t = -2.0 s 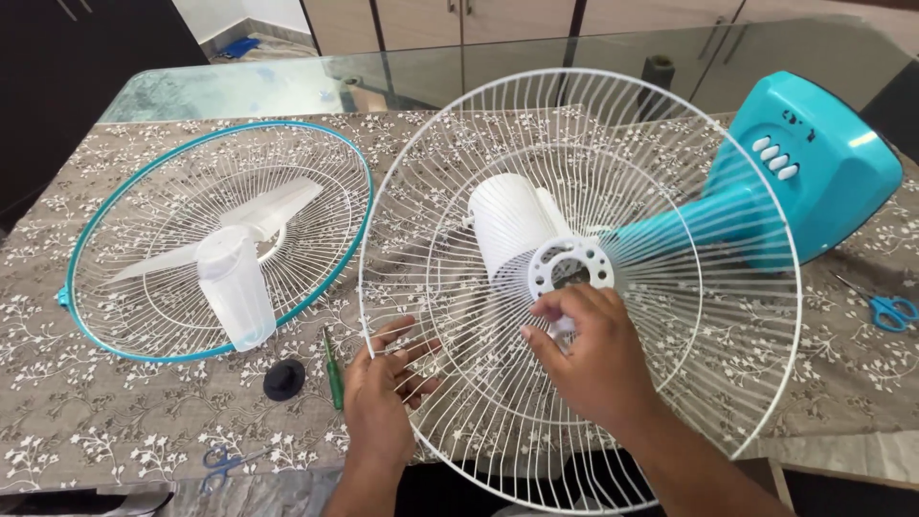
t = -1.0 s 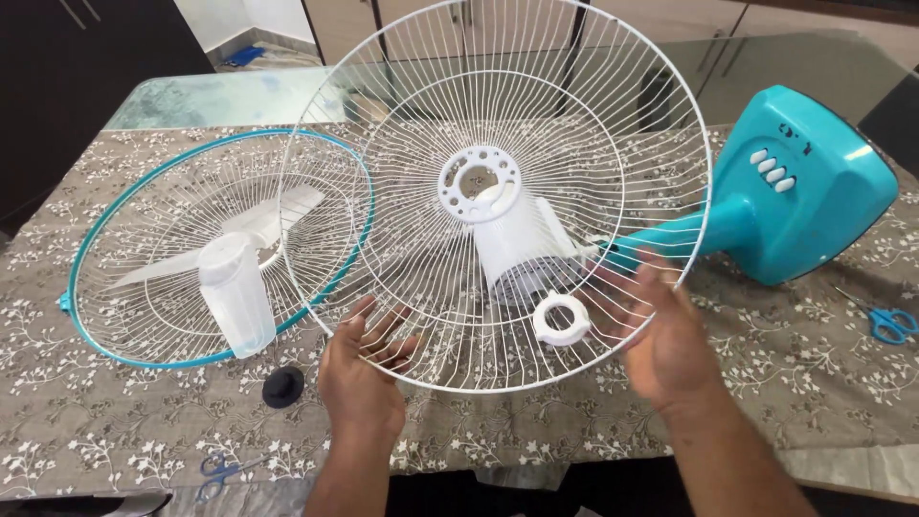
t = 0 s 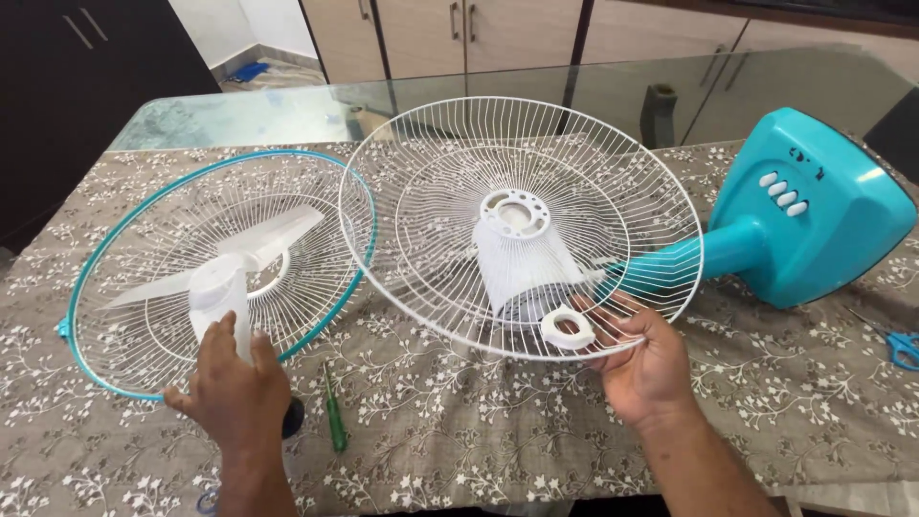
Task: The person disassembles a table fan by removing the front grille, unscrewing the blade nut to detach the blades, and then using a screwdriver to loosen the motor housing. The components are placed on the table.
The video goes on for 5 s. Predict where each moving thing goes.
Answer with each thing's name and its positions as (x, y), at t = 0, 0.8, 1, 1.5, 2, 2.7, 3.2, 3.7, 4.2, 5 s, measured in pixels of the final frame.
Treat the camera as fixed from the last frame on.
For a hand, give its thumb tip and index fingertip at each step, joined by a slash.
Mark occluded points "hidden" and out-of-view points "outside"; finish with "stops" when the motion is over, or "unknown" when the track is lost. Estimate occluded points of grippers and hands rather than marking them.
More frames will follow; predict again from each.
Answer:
white wire fan grille: (517, 220) (507, 222) (503, 232) (498, 239) (489, 240) (192, 246) (203, 272) (218, 280) stops
white plastic ring nut: (567, 329) (564, 333) (561, 333) (558, 330) (557, 332) (338, 256) (328, 259) (336, 271) stops
translucent white three-blade fan rotor: (218, 280) (400, 158) (489, 213) (483, 218) (477, 221) (207, 218) (227, 248) stops
left hand: (259, 335)/(226, 315) (390, 311)/(384, 281) (461, 325)/(437, 282) (375, 328)/(306, 315) (391, 366)/(394, 338) (187, 357)/(194, 338) (178, 334)/(204, 348) (167, 384)/(164, 369) (496, 382)/(496, 372) (555, 337)/(575, 349)
right hand: (625, 316)/(601, 290) (623, 314)/(609, 284) (621, 313)/(608, 285) (621, 306)/(605, 277) (668, 297)/(600, 281) (550, 343)/(548, 349) (551, 344)/(547, 354) (553, 344)/(547, 354) (657, 303)/(631, 310) (700, 246)/(699, 250)

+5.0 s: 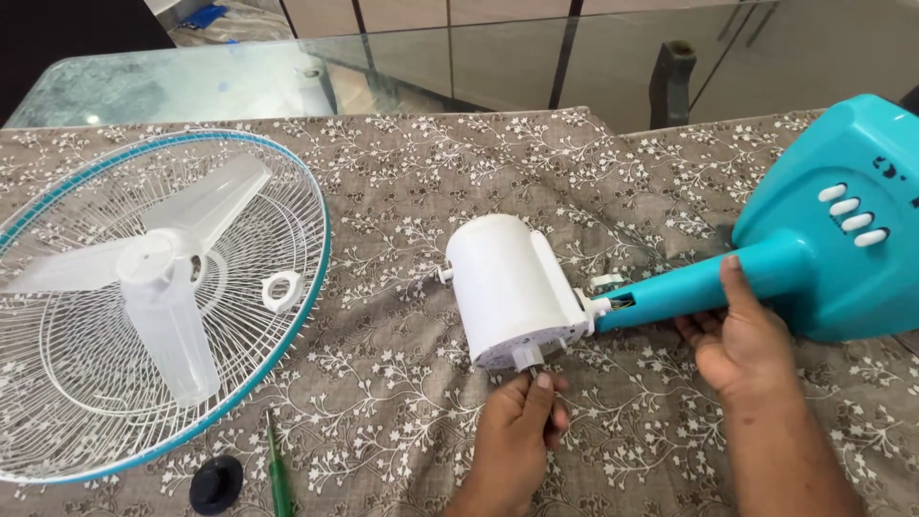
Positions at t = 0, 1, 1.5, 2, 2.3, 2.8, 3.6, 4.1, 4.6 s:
turquoise fan stand with white motor: (711, 281) (711, 328) (754, 405) (749, 397) (749, 397) (749, 397) (749, 397) (724, 352) (732, 360)
green screwdriver: (277, 471) (277, 471) (277, 471) (277, 427) (283, 424) (432, 373) (611, 414) (546, 424) (540, 415)
left hand: (546, 377)/(569, 392) (501, 453)/(522, 458) (517, 493)/(531, 507) (317, 498)/(301, 467) (294, 491)/(303, 460) (412, 445)/(417, 419) (509, 507)/(499, 489) (497, 433)/(494, 439) (505, 450)/(502, 456)
right hand: (724, 266)/(721, 266) (725, 329)/(702, 319) (606, 430)/(603, 404) (568, 452)/(571, 437) (563, 454)/(567, 439) (552, 458)/(558, 439) (598, 436)/(577, 445) (536, 464)/(531, 441) (540, 443)/(523, 434)

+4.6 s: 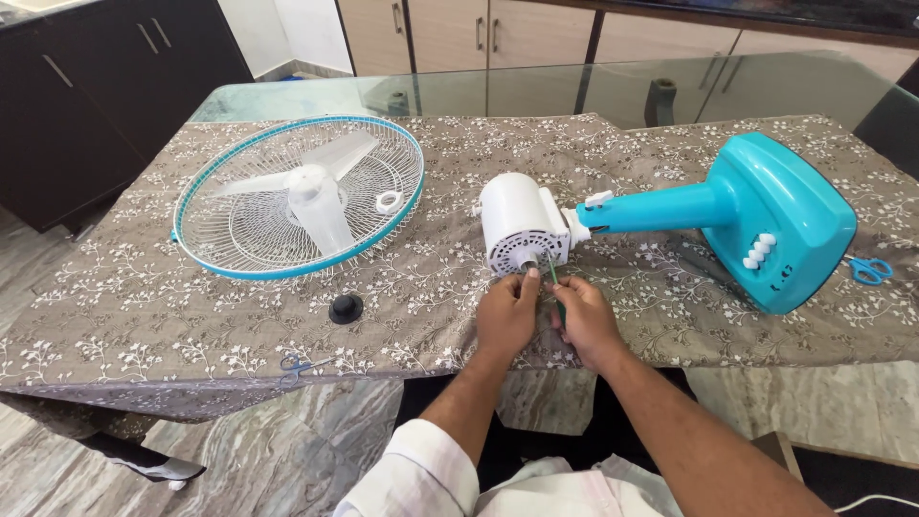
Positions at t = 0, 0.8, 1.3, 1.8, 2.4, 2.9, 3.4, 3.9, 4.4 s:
left hand: (535, 273)/(531, 295) (536, 267)/(537, 295) (566, 319)/(526, 291) (569, 322)/(519, 292) (563, 327)/(544, 318) (561, 316)/(564, 331) (545, 315)/(556, 312) (558, 319)/(568, 326) (560, 318)/(571, 325)

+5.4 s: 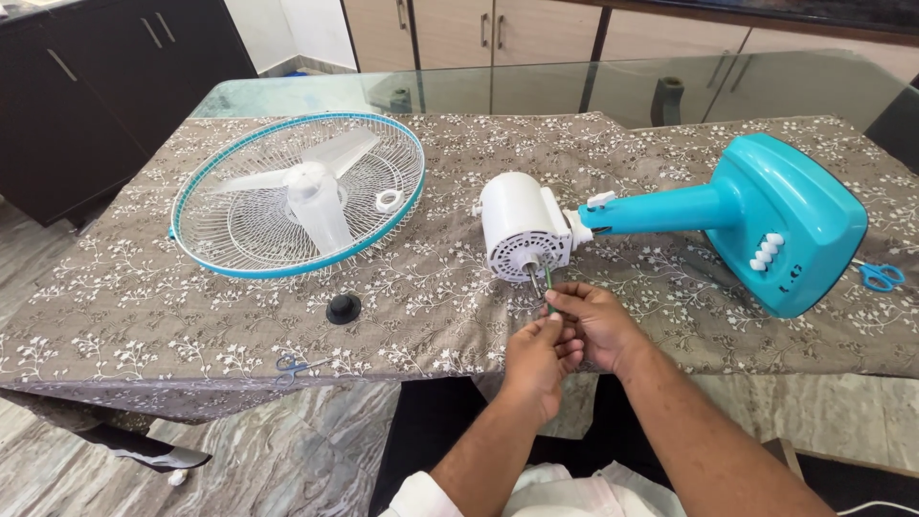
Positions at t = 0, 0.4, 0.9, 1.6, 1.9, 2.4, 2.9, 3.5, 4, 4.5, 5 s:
green screwdriver: (550, 292) (552, 295) (552, 293) (554, 292) (553, 292) (555, 293) (557, 291) (557, 289) (559, 291) (558, 291) (572, 286)
left hand: (558, 314)/(566, 323) (550, 320)/(566, 323) (552, 317)/(566, 321) (554, 310)/(566, 321) (559, 310)/(571, 317) (569, 313)/(571, 318) (569, 314)/(571, 316) (563, 311)/(570, 313) (560, 311)/(567, 313) (564, 312)/(576, 318) (546, 312)/(533, 297)
right hand: (554, 293)/(555, 293) (558, 298)/(552, 294) (559, 298)/(552, 292) (561, 293)/(553, 287) (560, 288)/(554, 294) (564, 292)/(561, 288) (564, 291)/(561, 284) (565, 287)/(558, 285) (564, 288)/(558, 281) (563, 291)/(558, 284) (574, 290)/(566, 279)

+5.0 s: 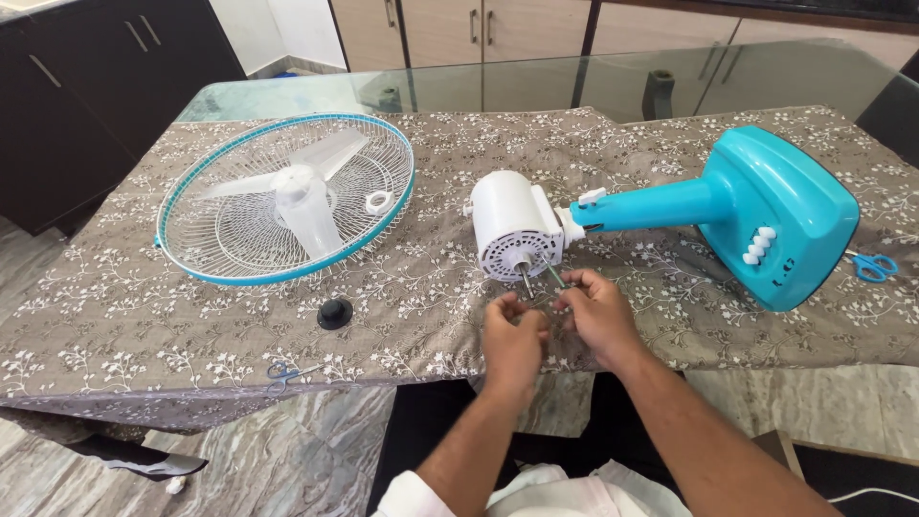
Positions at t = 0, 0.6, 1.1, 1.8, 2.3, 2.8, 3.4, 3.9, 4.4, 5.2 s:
green screwdriver: (561, 286) (570, 264) (566, 254) (575, 257) (553, 290) (547, 299) stops
left hand: (535, 313)/(522, 298) (529, 275)/(539, 295) (532, 278)/(539, 298) (531, 279)/(541, 290) (542, 288)/(537, 292) (554, 310)/(526, 324) (544, 310)/(523, 321) (553, 317)/(535, 315) (552, 318)/(552, 324) (544, 314)/(561, 320)
right hand: (563, 289)/(555, 279) (566, 269)/(564, 259) (570, 252)/(569, 251) (574, 258)/(575, 250) (552, 288)/(541, 285) (549, 294)/(543, 299) (544, 296)/(536, 299) (540, 292)/(540, 300) (545, 291)/(537, 292) (548, 287)/(539, 301)

